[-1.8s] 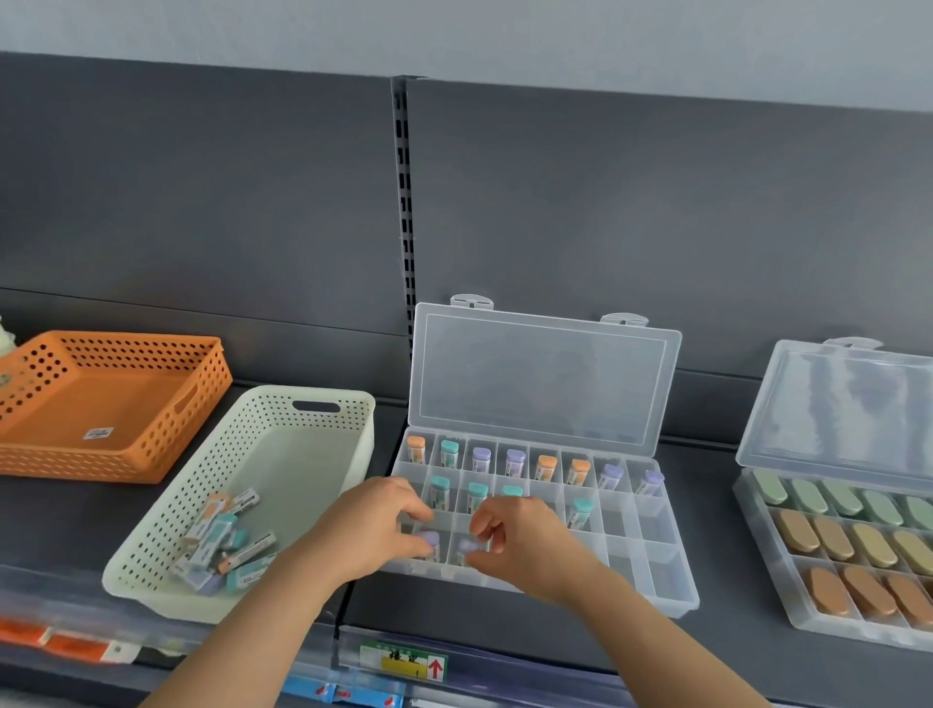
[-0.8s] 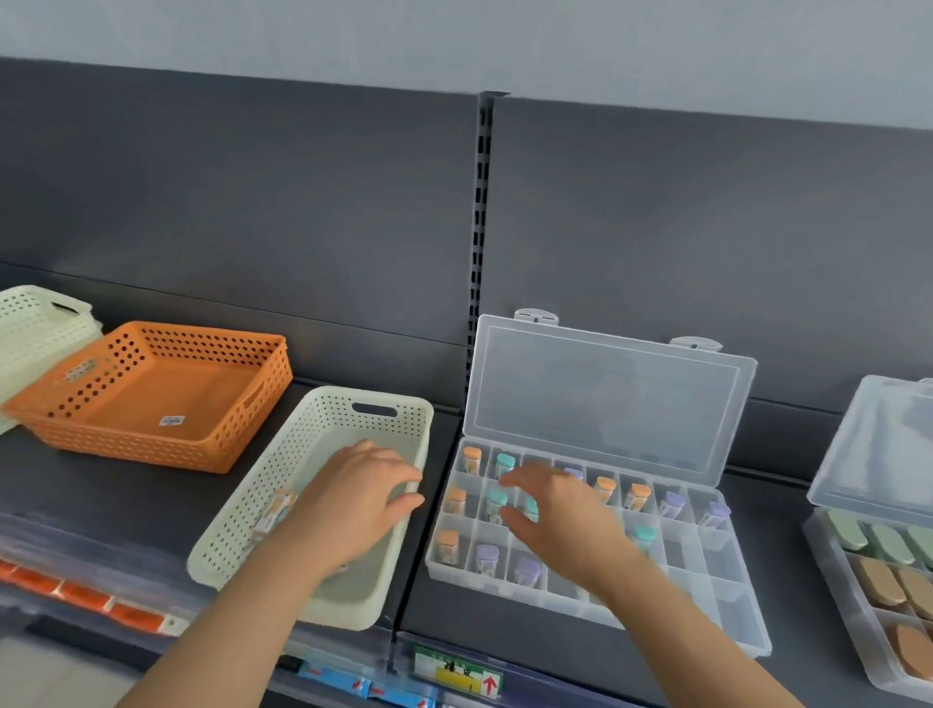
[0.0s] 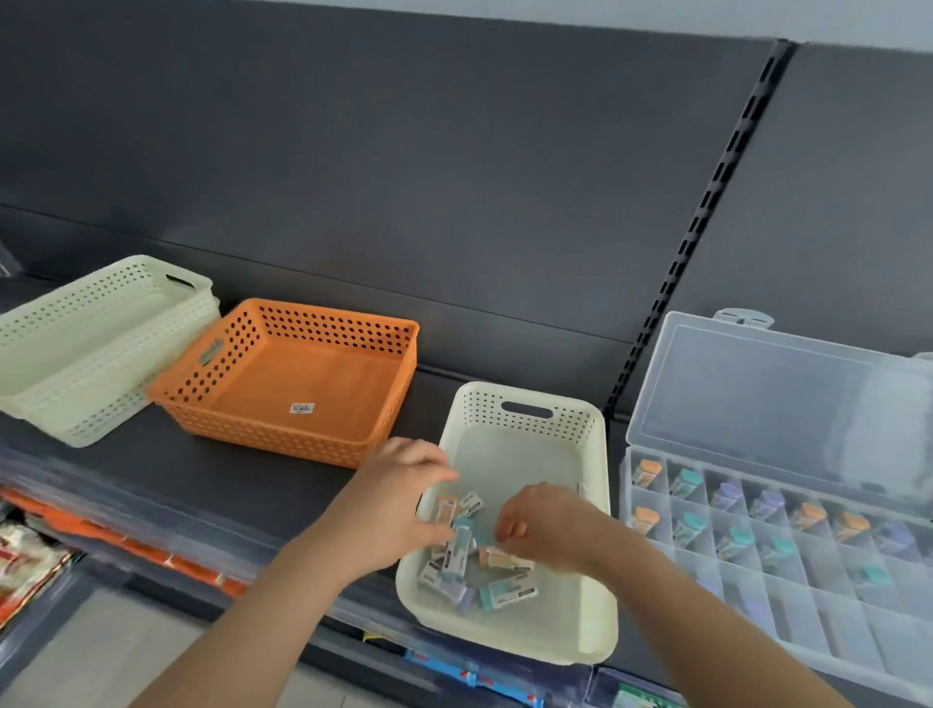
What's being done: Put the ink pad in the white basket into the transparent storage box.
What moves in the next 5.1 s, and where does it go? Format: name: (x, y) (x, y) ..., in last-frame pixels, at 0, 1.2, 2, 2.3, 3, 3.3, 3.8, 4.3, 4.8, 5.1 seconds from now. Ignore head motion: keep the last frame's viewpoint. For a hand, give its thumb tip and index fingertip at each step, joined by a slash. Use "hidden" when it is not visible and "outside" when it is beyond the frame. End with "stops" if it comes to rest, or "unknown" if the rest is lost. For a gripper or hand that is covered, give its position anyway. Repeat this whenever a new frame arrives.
teal-capped ink pad: (459, 547) (434, 469) (858, 541) (836, 564) stops
teal-capped ink pad: hidden (483, 533) outside outside outside stops
teal-capped ink pad: (509, 591) (509, 591) (509, 591) (509, 591) (509, 591) (509, 591) (505, 592) (573, 478) (742, 497) (671, 504)
orange-capped ink pad: (641, 521) (641, 521) (641, 521) (641, 521) (641, 521) (641, 521) (641, 521) (639, 500) (636, 476) (634, 461)
left hand: (462, 523)/(467, 464) (442, 478)/(434, 461) (863, 544)/(854, 528) (848, 565)/(838, 544) (816, 528)/(795, 505) (556, 501)/(555, 479) (450, 525)/(456, 503) (532, 487)/(536, 462) (669, 510)/(657, 506) (635, 451)/(630, 456)
right hand: (502, 538)/(493, 539) (490, 538)/(481, 521) outside outside (887, 540)/(863, 517) (666, 520)/(645, 496) (511, 594)/(502, 568) (577, 496)/(560, 455) (738, 486)/(753, 473) (678, 497)/(667, 477)

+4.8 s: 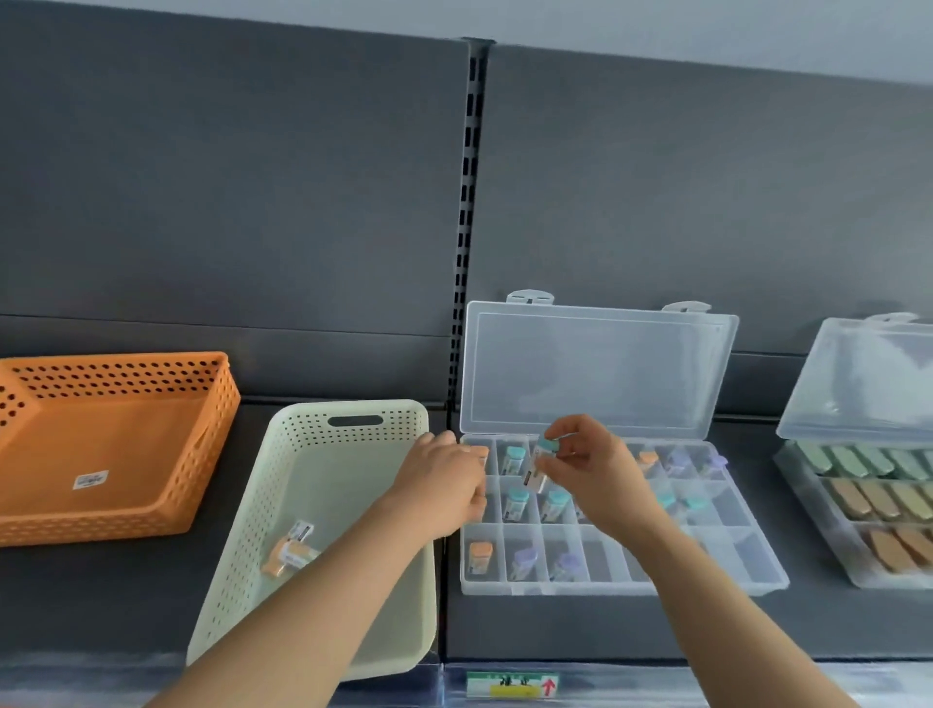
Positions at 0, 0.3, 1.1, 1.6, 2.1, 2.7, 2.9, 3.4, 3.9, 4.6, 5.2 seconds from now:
purple-capped ink pad: (523, 562) (523, 562) (523, 562) (523, 562) (523, 562) (459, 511) (455, 521) (508, 524) (501, 446) (466, 428) hidden
purple-capped ink pad: (566, 566) (566, 566) (566, 566) (566, 566) (566, 566) (567, 565) (567, 564) (568, 563) (610, 443) (539, 413) (548, 432)
teal-capped ink pad: (541, 464) (488, 486) (481, 507) stops
orange-capped ink pad: (448, 469) (439, 455) (441, 451) (489, 445) (561, 508) (521, 555) stops
teal-capped ink pad: (513, 460) (513, 460) (513, 460) (513, 460) (513, 460) (513, 460) (513, 460) (513, 460) (513, 460) (513, 460) (525, 445)
left hand: (491, 491)/(485, 489) (437, 446)/(432, 452) (440, 442)/(433, 454) (490, 438)/(487, 443) (554, 536)/(543, 499) (461, 500)/(468, 499) (456, 511)/(462, 510) (513, 511)/(517, 510) (499, 442)/(507, 442) (463, 419)/(469, 419) (493, 436)/(484, 437)
right hand: (538, 455)/(547, 440) (495, 477)/(485, 460) (521, 430)/(507, 430) (555, 449)/(537, 443) (566, 524)/(563, 511) (516, 539)/(510, 538) (524, 546)/(509, 529) (564, 545)/(559, 544) (622, 441)/(617, 431) (545, 416)/(528, 411) (532, 435)/(533, 434)

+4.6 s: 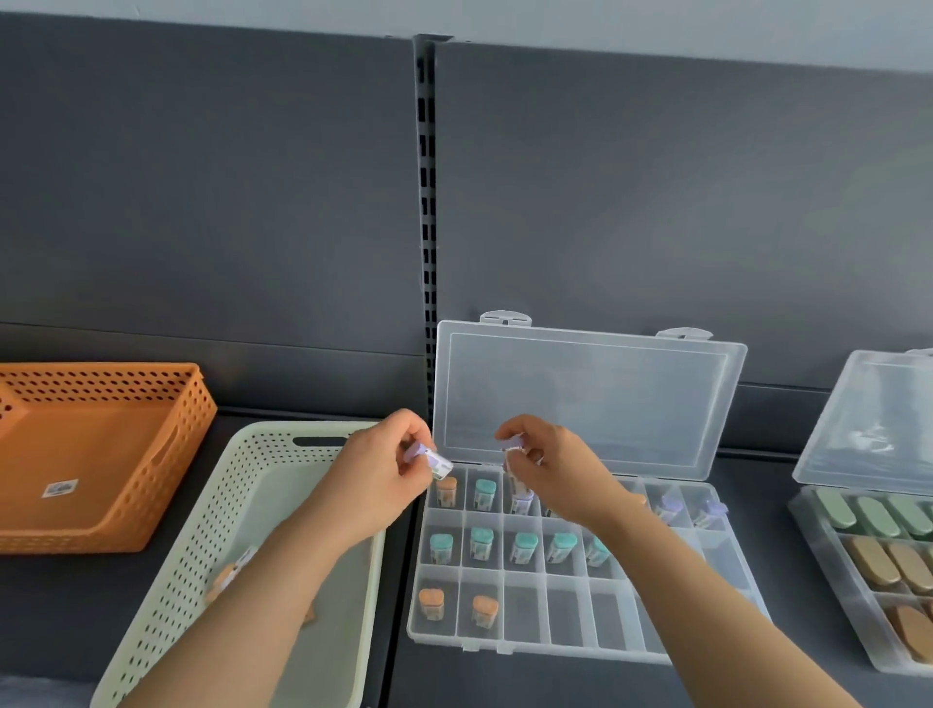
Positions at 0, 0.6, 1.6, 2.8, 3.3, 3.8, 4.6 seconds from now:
purple-capped ink pad: (430, 460) hidden (585, 513) (486, 492) stops
purple-capped ink pad: (513, 445) (523, 465) (749, 535) (587, 471) (534, 469) (446, 480) hidden
teal-capped ink pad: (484, 493) (496, 480) (735, 575) (728, 570) stops
orange-capped ink pad: (446, 491) (450, 490) (629, 537) (557, 471) (506, 469) (393, 459) (432, 495)
left hand: (422, 452)/(428, 453) (462, 467)/(454, 467) (632, 525)/(617, 527) (486, 491)/(497, 488) (511, 464)/(518, 444) (392, 442)/(394, 440) (437, 482)/(437, 478)
right hand: (518, 450)/(500, 443) (504, 469)/(507, 468) (721, 540)/(712, 512) (557, 468)/(551, 465) (507, 473)/(503, 469) (451, 461)/(435, 453) (454, 494)/(448, 459)

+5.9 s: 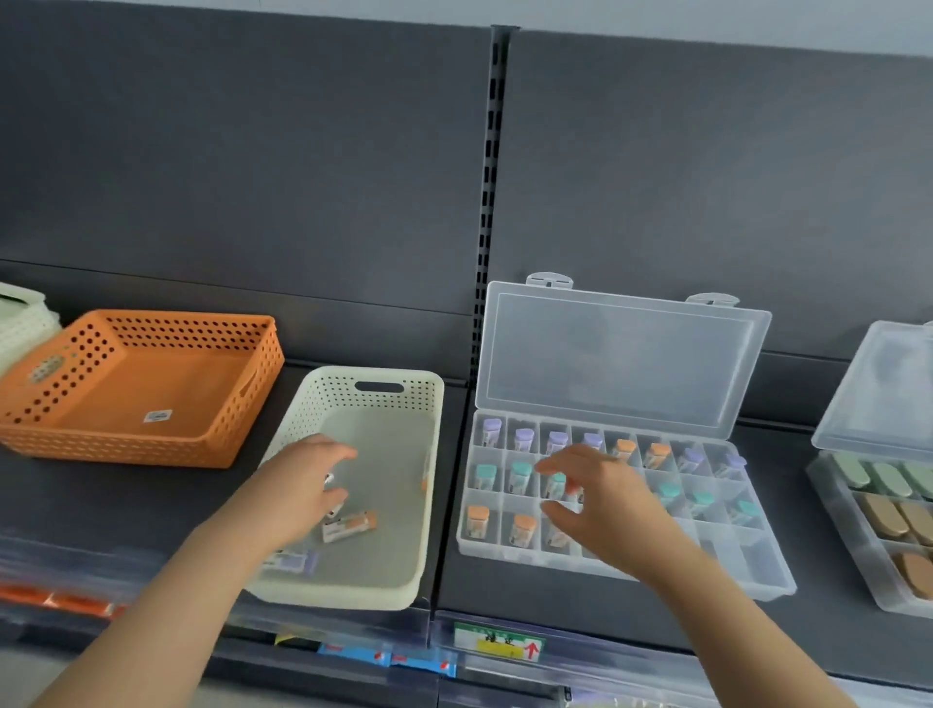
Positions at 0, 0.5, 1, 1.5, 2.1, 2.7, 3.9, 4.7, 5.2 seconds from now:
orange-capped ink pad: hidden (297, 462) (310, 415) (601, 514) (608, 541) hidden hidden (622, 542) (622, 542)
orange-capped ink pad: (350, 526) (337, 526) (388, 453) (664, 517) (635, 546) hidden hidden (628, 543) (628, 543)
orange-capped ink pad: (308, 488) (308, 488) (308, 488) (308, 488) (308, 488) hidden (349, 424) (661, 477) (688, 524)
orange-capped ink pad: (426, 473) hidden hidden hidden hidden hidden (432, 424) (728, 539) (712, 553)
left hand: (349, 482)/(363, 446) (304, 462)/(310, 451) (310, 421)/(319, 407) (612, 513)/(611, 509) (623, 533)/(620, 523) (363, 450)/(368, 427) (349, 425)/(353, 403) (678, 479)/(685, 441) (715, 532)/(716, 523)
right hand: (539, 496)/(529, 460) (347, 509)/(345, 488) (390, 454)/(381, 450) (675, 513)/(676, 502) (644, 541)/(628, 527) (464, 457)/(452, 440) (404, 430)/(408, 414) (740, 530)/(732, 520) (723, 542)/(716, 539)

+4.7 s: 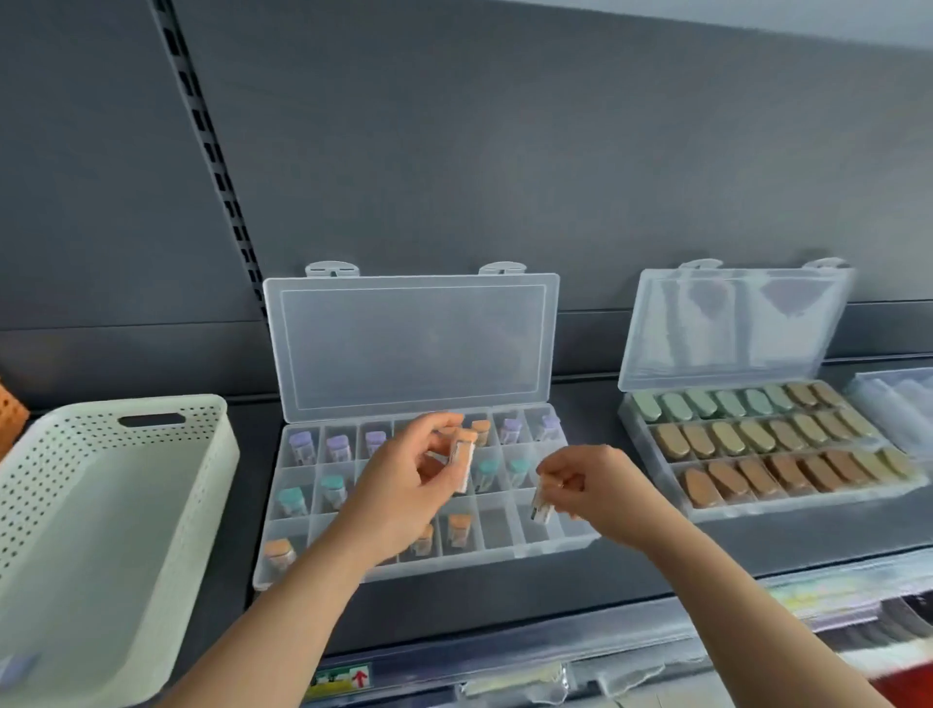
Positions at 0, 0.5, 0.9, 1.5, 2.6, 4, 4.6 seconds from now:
orange-capped ink pad: (461, 458) (504, 495) (496, 522) stops
orange-capped ink pad: (542, 499) (533, 516) stops
purple-capped ink pad: (15, 670) (15, 670) (15, 670) (15, 670) (3, 655) (573, 514) (572, 515)
left hand: (467, 460)/(471, 419) (518, 500)/(522, 490) (513, 515)/(512, 513) (469, 487)/(467, 474) outside (445, 519)/(442, 473) (423, 508)/(414, 463)
right hand: (544, 490)/(536, 483) (534, 505)/(530, 504) (533, 510)/(527, 503) (505, 477)/(495, 461) outside/(24, 630) (582, 499)/(566, 501) (566, 508)/(561, 492)

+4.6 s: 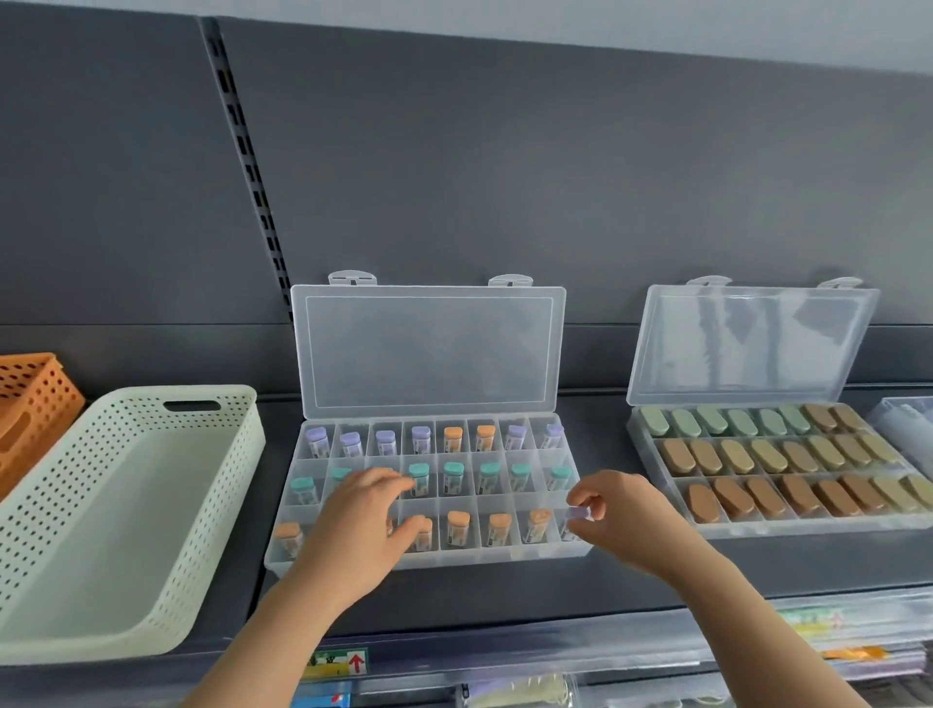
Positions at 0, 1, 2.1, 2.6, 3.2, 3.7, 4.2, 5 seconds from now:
white perforated basket: (120, 518) (120, 518) (120, 518) (120, 518) (120, 518) (120, 518) (120, 518) outside
left hand: (425, 503)/(420, 461) (348, 486)/(316, 446) (294, 485)/(319, 472) (300, 474)/(297, 444) (301, 498)/(287, 481) (267, 499)/(265, 464) outside outside
right hand: (565, 514)/(562, 498) (566, 468)/(558, 438) (555, 471)/(552, 458) (564, 478)/(562, 446) (570, 488)/(574, 468) (531, 481)/(533, 459) (229, 427)/(240, 400) outside

